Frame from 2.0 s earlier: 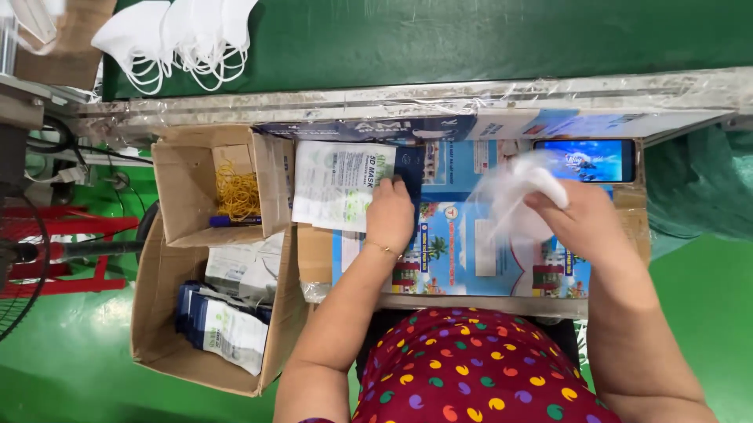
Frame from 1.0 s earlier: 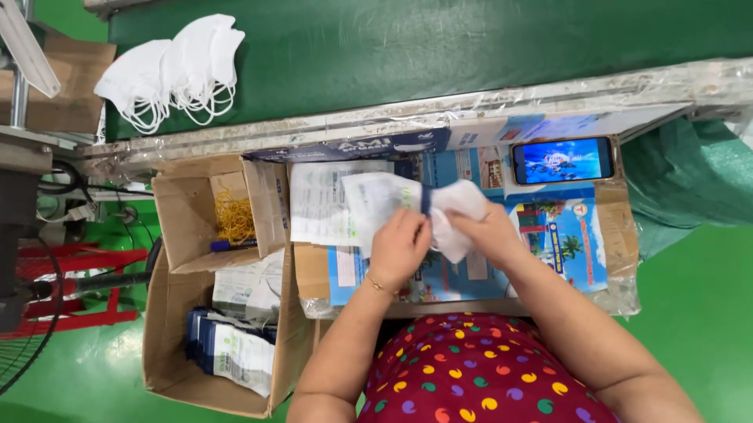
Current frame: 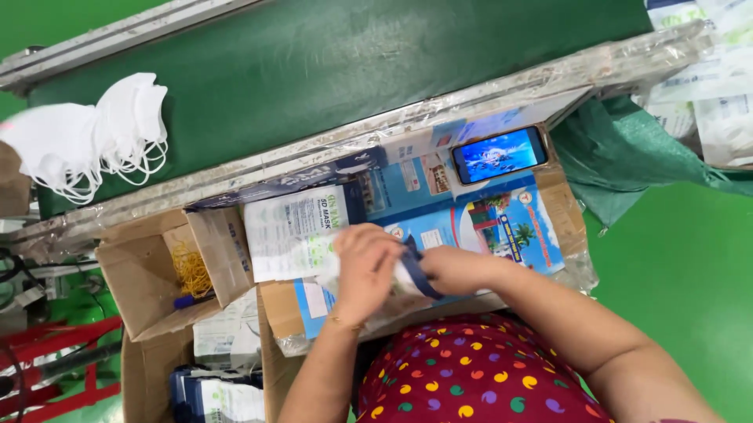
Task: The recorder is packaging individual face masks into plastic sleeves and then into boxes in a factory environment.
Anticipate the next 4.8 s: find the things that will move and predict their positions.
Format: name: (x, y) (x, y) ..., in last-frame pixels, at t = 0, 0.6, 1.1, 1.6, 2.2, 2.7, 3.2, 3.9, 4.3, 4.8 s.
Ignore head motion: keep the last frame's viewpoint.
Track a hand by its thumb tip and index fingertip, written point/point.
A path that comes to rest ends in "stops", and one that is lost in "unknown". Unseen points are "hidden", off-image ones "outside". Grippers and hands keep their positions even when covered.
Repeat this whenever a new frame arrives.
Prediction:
stack of white face masks: (131, 120) (131, 120) (131, 120) (131, 120) (188, 74) (388, 219) (399, 238) (561, 230) (438, 211) (400, 233)
white and navy plastic mask sleeve: (386, 280) (395, 281) (409, 251) hidden hidden hidden hidden hidden hidden hidden
white and navy plastic mask sleeve: (302, 231) (302, 231) (302, 231) (302, 231) (302, 231) (302, 231) (302, 231) (302, 231) (302, 231) (339, 222)
left hand: (392, 244)/(390, 244) (393, 256)/(390, 249) (371, 253)/(367, 243) (283, 179)/(253, 160) (199, 117)/(197, 104) (363, 248)/(325, 189) (395, 245)/(393, 201) (365, 232)/(355, 213) (354, 222)/(346, 221) (379, 234)/(372, 236)
right hand: (426, 280)/(413, 275) (409, 253)/(402, 246) (459, 209)/(461, 209) (424, 240)/(420, 231) (418, 234)/(413, 226) (414, 229)/(414, 197) (403, 253)/(400, 207) (450, 217)/(447, 207) (458, 207)/(453, 203) (403, 235)/(403, 223)

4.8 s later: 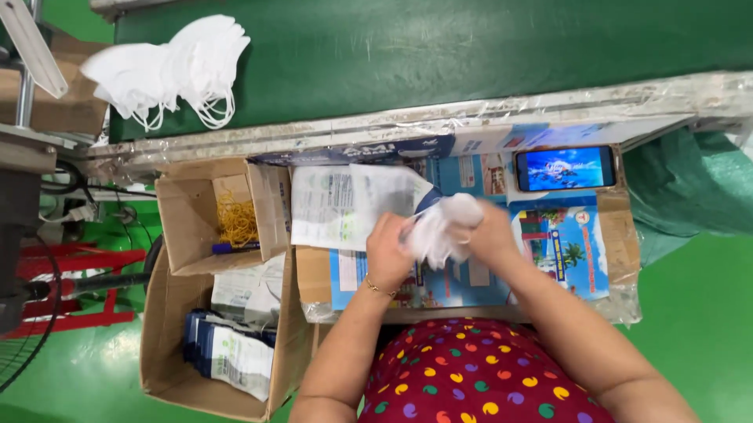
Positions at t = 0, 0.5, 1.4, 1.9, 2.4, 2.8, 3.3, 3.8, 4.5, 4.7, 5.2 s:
stack of white face masks: (207, 61) (207, 61) (207, 61) (207, 61) (225, 10) (427, 187) (448, 219) (459, 225) (633, 262) (501, 248) (428, 265)
white and navy plastic mask sleeve: (392, 202) (417, 251) (430, 272) hidden hidden hidden hidden hidden hidden hidden hidden
white and navy plastic mask sleeve: (324, 208) (324, 208) (324, 208) (324, 208) (324, 208) (324, 208) (324, 208) (324, 208) (324, 208) (324, 208) (372, 206)
left hand: (422, 223)/(415, 224) (426, 217)/(416, 198) (442, 237)/(438, 229) (291, 123)/(240, 80) (233, 70)/(235, 50) (397, 206)/(408, 194) (440, 250)/(438, 189) (448, 249)/(451, 193) (389, 217)/(384, 195) (389, 214)/(381, 198) (408, 217)/(400, 215)
right hand: (444, 229)/(446, 217) (450, 244)/(444, 233) (457, 241)/(453, 229) (685, 169)/(667, 154) (553, 172)/(542, 164) (487, 197)/(453, 153) (451, 239)/(468, 183) (445, 245)/(461, 191) (520, 234)/(511, 228) (534, 226)/(515, 224) (445, 264)/(441, 247)

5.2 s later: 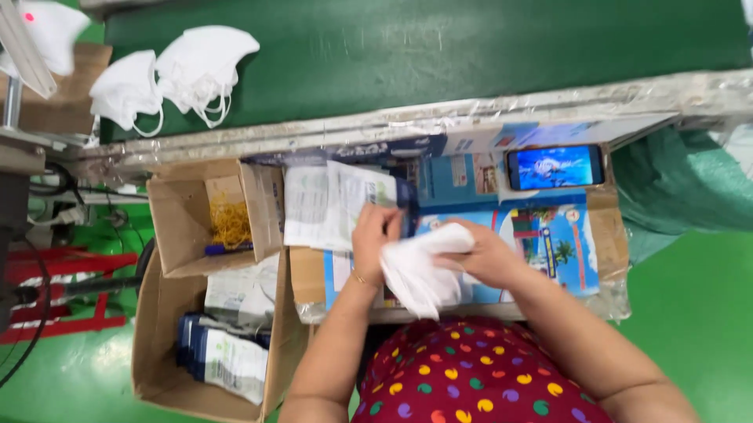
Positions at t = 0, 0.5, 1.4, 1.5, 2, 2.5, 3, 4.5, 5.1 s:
stack of white face masks: (424, 266) (456, 216) hidden hidden hidden hidden hidden hidden hidden
stack of white face masks: (202, 66) (202, 66) (202, 66) (202, 66) (202, 66) (202, 66) (200, 49) (443, 243) (487, 209)
white and navy plastic mask sleeve: (368, 203) (407, 200) (425, 265) (423, 247) (429, 264) hidden hidden hidden hidden
left hand: (404, 217)/(396, 214) (421, 238)/(414, 237) (433, 234)/(426, 231) (415, 224)/(411, 223) (429, 238)/(426, 232) (318, 125)/(303, 96) (215, 91)/(212, 67) (419, 249)/(428, 214) (394, 228)/(386, 211)
right hand: (440, 265)/(437, 247) (444, 218)/(450, 211) (446, 268)/(446, 262) (442, 263)/(440, 251) (450, 246)/(450, 240) (671, 165)/(654, 152) (540, 196)/(532, 191) (458, 252)/(449, 238) (513, 202)/(503, 200)

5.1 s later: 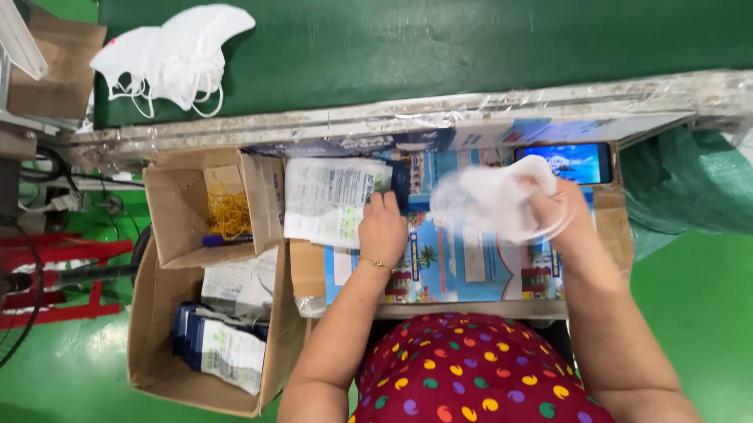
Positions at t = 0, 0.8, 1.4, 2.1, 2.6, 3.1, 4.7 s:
stack of white face masks: (500, 197) (462, 217) (448, 228) hidden hidden hidden hidden
white and navy plastic mask sleeve: (345, 202) (391, 208) (425, 251) (441, 265) (457, 254) hidden hidden
left hand: (399, 215)/(392, 197) (434, 230)/(426, 231) (423, 215)/(418, 202) (445, 234)/(444, 228) (430, 220)/(423, 222) (440, 218)/(423, 189) (412, 226)/(402, 202)
right hand: (525, 191)/(514, 189) (450, 221)/(450, 204) (448, 252)/(438, 234) (454, 240)/(450, 215) (476, 231)/(479, 224) (535, 180)/(528, 171) (419, 221)/(417, 213)

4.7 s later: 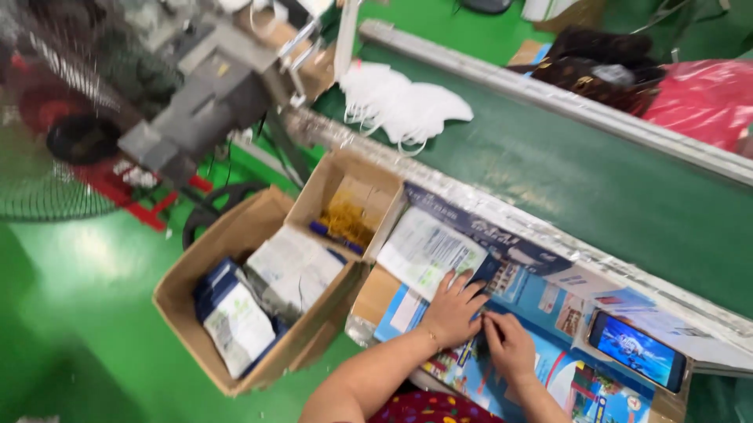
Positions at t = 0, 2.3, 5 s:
right hand: (488, 322)/(489, 315) (514, 228)/(537, 205) (506, 234)/(532, 212)

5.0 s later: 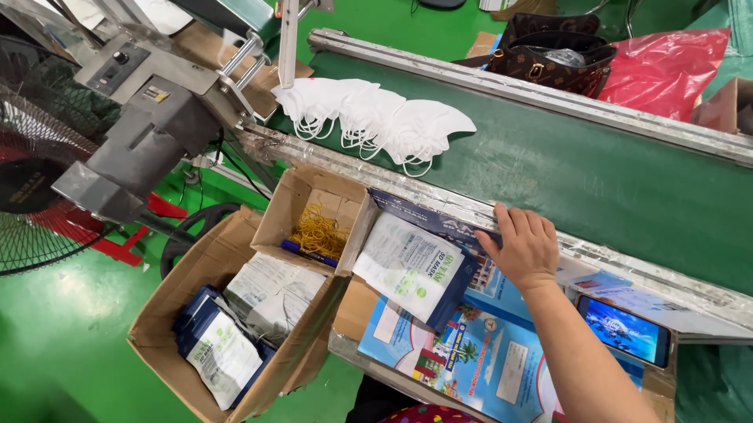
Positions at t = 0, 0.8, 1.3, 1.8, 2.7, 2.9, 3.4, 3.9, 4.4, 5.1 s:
stack of white face masks: (424, 130) (424, 130) (485, 154) (434, 282) (482, 331) (483, 329) (497, 335) (574, 386) (464, 336) (491, 338)
white and navy plastic mask sleeve: (414, 270) (414, 270) (414, 270) (414, 270) (414, 270) (414, 270) (414, 270) (414, 270) (452, 279) (458, 306)
right hand: (479, 232)/(500, 206) (490, 236)/(509, 208) (496, 251)/(511, 226) (502, 338)/(491, 324) (483, 355)/(503, 315) (479, 348)/(489, 318) (485, 338)/(486, 317) (588, 354)/(578, 350) (484, 348)/(486, 332) (484, 346)/(481, 342)

